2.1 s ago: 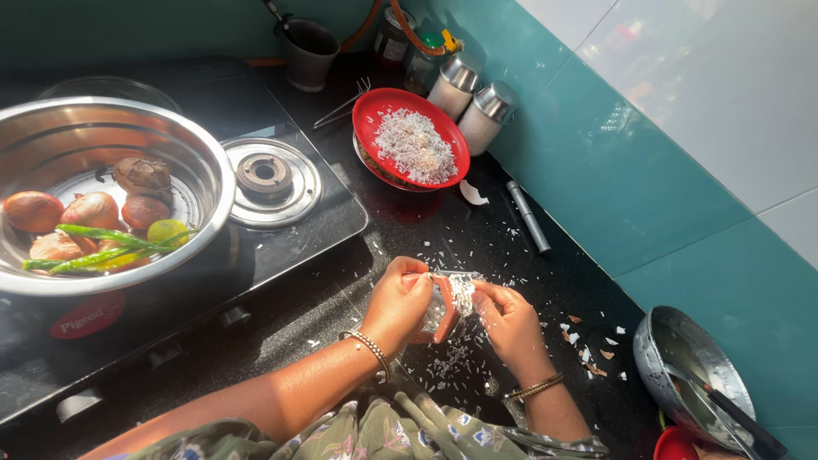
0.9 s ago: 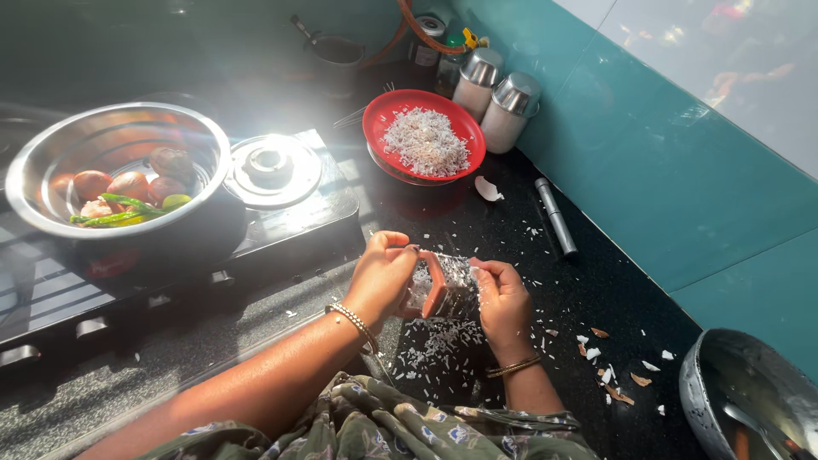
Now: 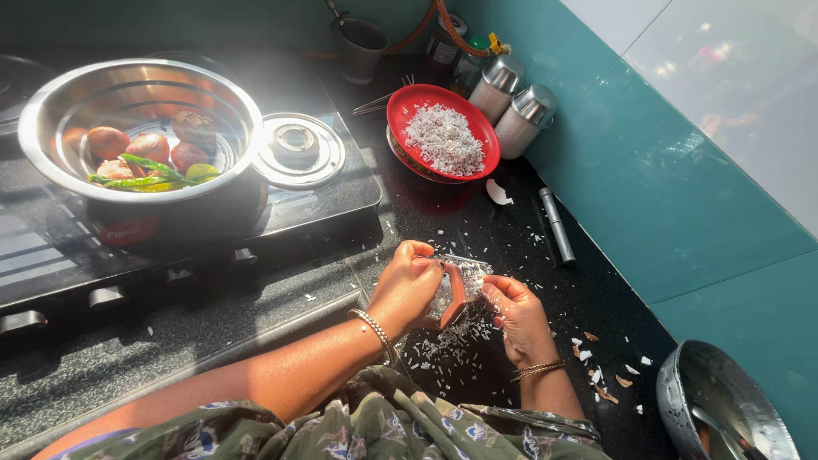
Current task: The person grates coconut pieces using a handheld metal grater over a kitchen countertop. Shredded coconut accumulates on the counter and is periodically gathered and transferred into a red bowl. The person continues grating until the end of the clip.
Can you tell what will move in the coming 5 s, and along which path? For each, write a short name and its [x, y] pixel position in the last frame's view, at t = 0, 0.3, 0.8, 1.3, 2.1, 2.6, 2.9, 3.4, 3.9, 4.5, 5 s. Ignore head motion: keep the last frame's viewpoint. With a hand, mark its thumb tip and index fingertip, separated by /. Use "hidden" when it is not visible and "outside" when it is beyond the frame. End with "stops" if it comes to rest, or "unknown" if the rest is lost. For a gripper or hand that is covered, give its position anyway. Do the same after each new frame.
small white coconut piece: [482, 284] [480, 285] [483, 288] [490, 285] [485, 294] [484, 282] [470, 280] [473, 276] [470, 271] [473, 280] [459, 286]
left hand: [438, 266]/[431, 253] [437, 267]/[430, 255] [435, 271]/[429, 256] [436, 272]/[430, 258] [434, 266]/[429, 253] [434, 262]/[429, 251] [427, 263]/[423, 255] [427, 264]/[421, 255] [420, 265]/[417, 253] stops
right hand: [486, 286]/[482, 281] [482, 291]/[482, 284] [484, 299]/[485, 284] [493, 283]/[491, 286] [484, 298]/[489, 298] [481, 291]/[482, 284] [470, 285]/[471, 280] [472, 283]/[473, 279] [468, 280]/[468, 278] [470, 284]/[469, 287] [462, 292]/[462, 291]

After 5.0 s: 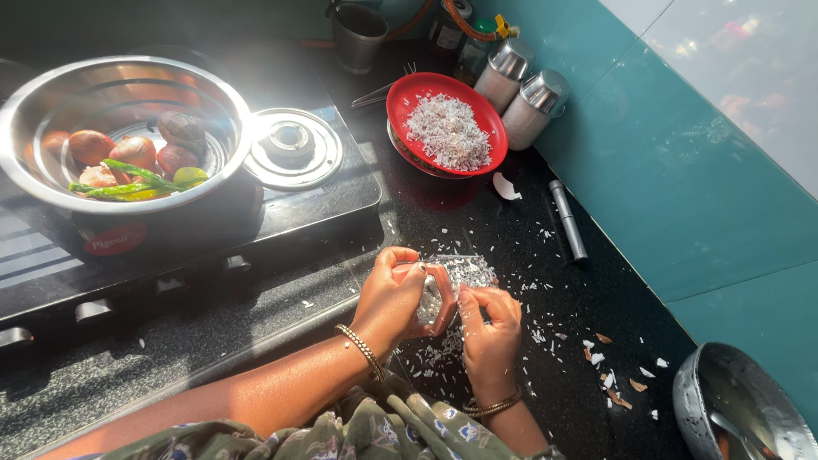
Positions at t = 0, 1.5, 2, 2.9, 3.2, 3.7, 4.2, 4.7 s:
metal box grater with pink rim: [450, 293] [452, 295] [452, 294] [452, 293] [450, 294] [433, 293] [432, 291] [450, 295]
small white coconut piece: [464, 287] [471, 289] [463, 290] [463, 290] [479, 289] [542, 326] [580, 346] hidden
small brown-skinned coconut piece: hidden hidden hidden hidden hidden hidden [589, 359] [519, 301]
left hand: [421, 266]/[420, 254] [424, 272]/[420, 256] [423, 270]/[420, 256] [423, 272]/[419, 257] [421, 271]/[416, 255] [406, 268]/[403, 255] [404, 265]/[400, 254] [420, 268]/[416, 252]
right hand: [467, 293]/[468, 293] [471, 291]/[472, 297] [471, 292]/[469, 293] [467, 296]/[464, 301] [477, 293]/[478, 289] [554, 325]/[552, 322] [583, 365]/[594, 357] [533, 304]/[527, 303]

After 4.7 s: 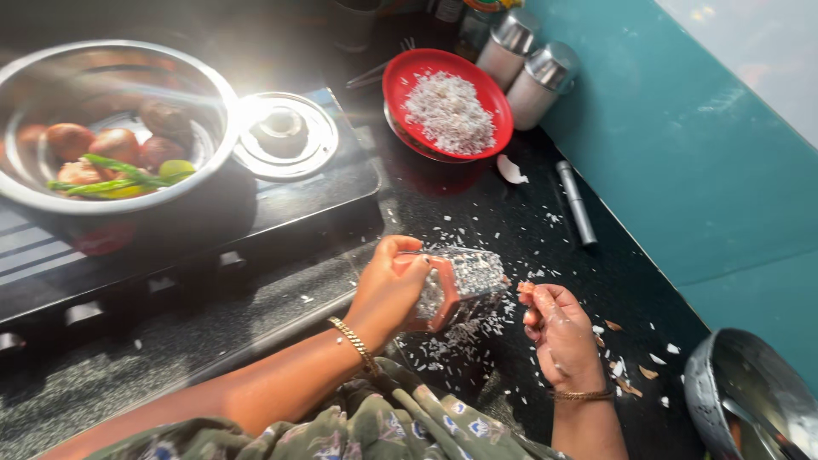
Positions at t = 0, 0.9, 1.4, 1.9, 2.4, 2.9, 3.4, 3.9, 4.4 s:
small brown-skinned coconut piece: [525, 289] [484, 280] [497, 273] [483, 275] [496, 277] [505, 278] [489, 280] [483, 280] [497, 276]
left hand: [423, 260]/[418, 242] [434, 268]/[429, 253] [434, 276]/[434, 261] [432, 269]/[431, 254] [429, 265]/[424, 249] [425, 265]/[420, 249] [428, 263]/[423, 248] [432, 267]/[428, 251] [437, 269]/[436, 254]
right hand: [540, 292]/[534, 291] [482, 281]/[483, 285] [493, 270]/[493, 277] [488, 272]/[487, 282] [499, 276]/[495, 281] [513, 279]/[505, 277] [488, 284]/[490, 285] [484, 279]/[492, 291] [495, 276]/[498, 291]

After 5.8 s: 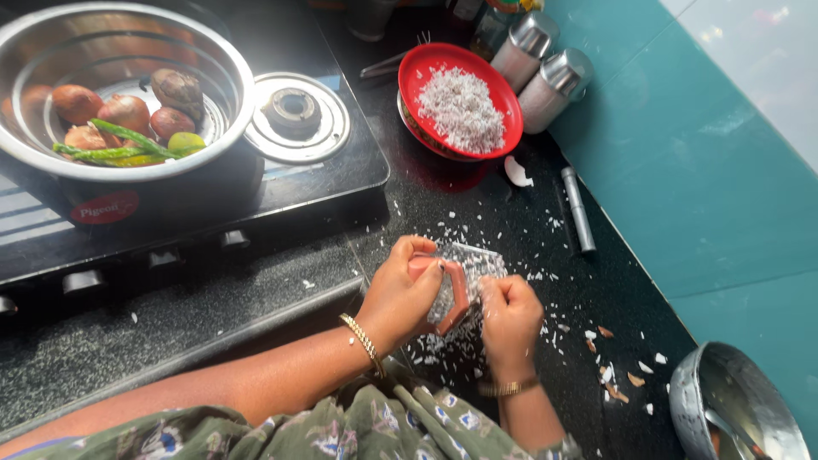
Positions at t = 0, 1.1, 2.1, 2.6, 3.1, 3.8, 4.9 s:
metal box grater with pink rim: [461, 285] [449, 278] [440, 277] [453, 280] stops
small white coconut chip: hidden [590, 334] [586, 336] [493, 290] [469, 282] stops
left hand: [437, 266]/[433, 247] [421, 249]/[416, 234] [409, 250]/[404, 236] [425, 255]/[422, 238] stops
right hand: [489, 278]/[492, 294] [493, 357]/[495, 356] [600, 328]/[604, 327] [497, 293]/[492, 293] [481, 281]/[483, 289] [484, 273]/[485, 288] [475, 284]/[476, 281]

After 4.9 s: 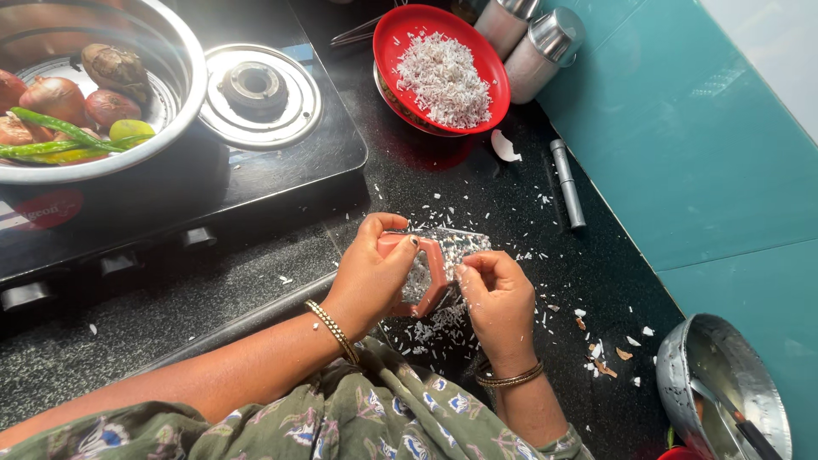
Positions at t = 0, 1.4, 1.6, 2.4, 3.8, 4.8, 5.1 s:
metal box grater with pink rim: [441, 268] [446, 268] [445, 268] [444, 270] [425, 265] [445, 266] [448, 267]
small white coconut chip: [459, 267] [494, 264] [486, 255] [479, 267] hidden hidden hidden
small coconut sliver: hidden hidden hidden hidden hidden [519, 285] [487, 269]
left hand: [411, 242]/[407, 226] [415, 239]/[410, 225] [416, 240]/[409, 226] [413, 247]/[409, 230] [391, 238]/[385, 223] [411, 238]/[405, 222] [424, 237]/[418, 222]
right hand: [464, 269]/[465, 266] [493, 265]/[488, 260] [497, 260]/[485, 258] [481, 266]/[480, 271] [566, 306]/[568, 304] [541, 292]/[536, 275] [499, 266]/[501, 260]

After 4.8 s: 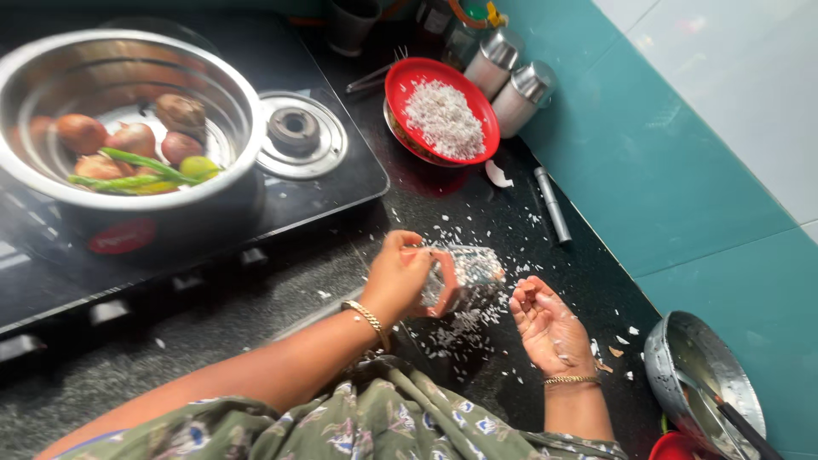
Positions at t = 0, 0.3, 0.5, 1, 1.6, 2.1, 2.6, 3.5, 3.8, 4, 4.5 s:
small coconut sliver: [520, 293] [492, 279] [480, 278] [491, 281] [498, 279] [485, 289] [477, 283] [476, 289] [510, 291] [555, 319] hidden
left hand: [425, 253]/[417, 240] [436, 252]/[428, 240] [437, 257]/[432, 244] [434, 262]/[433, 250] [438, 254]/[434, 242] [434, 258]/[432, 245] [433, 253]/[430, 239] [432, 254]/[430, 240] [424, 253]/[423, 241] stops
right hand: [540, 298]/[534, 282] [503, 275]/[503, 270] [480, 278]/[482, 269] [489, 280]/[488, 283] [501, 292]/[495, 279] [487, 286]/[486, 291] [483, 281]/[483, 289] [480, 287]/[481, 295] [512, 288]/[513, 292] [554, 311]/[552, 301] [541, 311]/[540, 309]

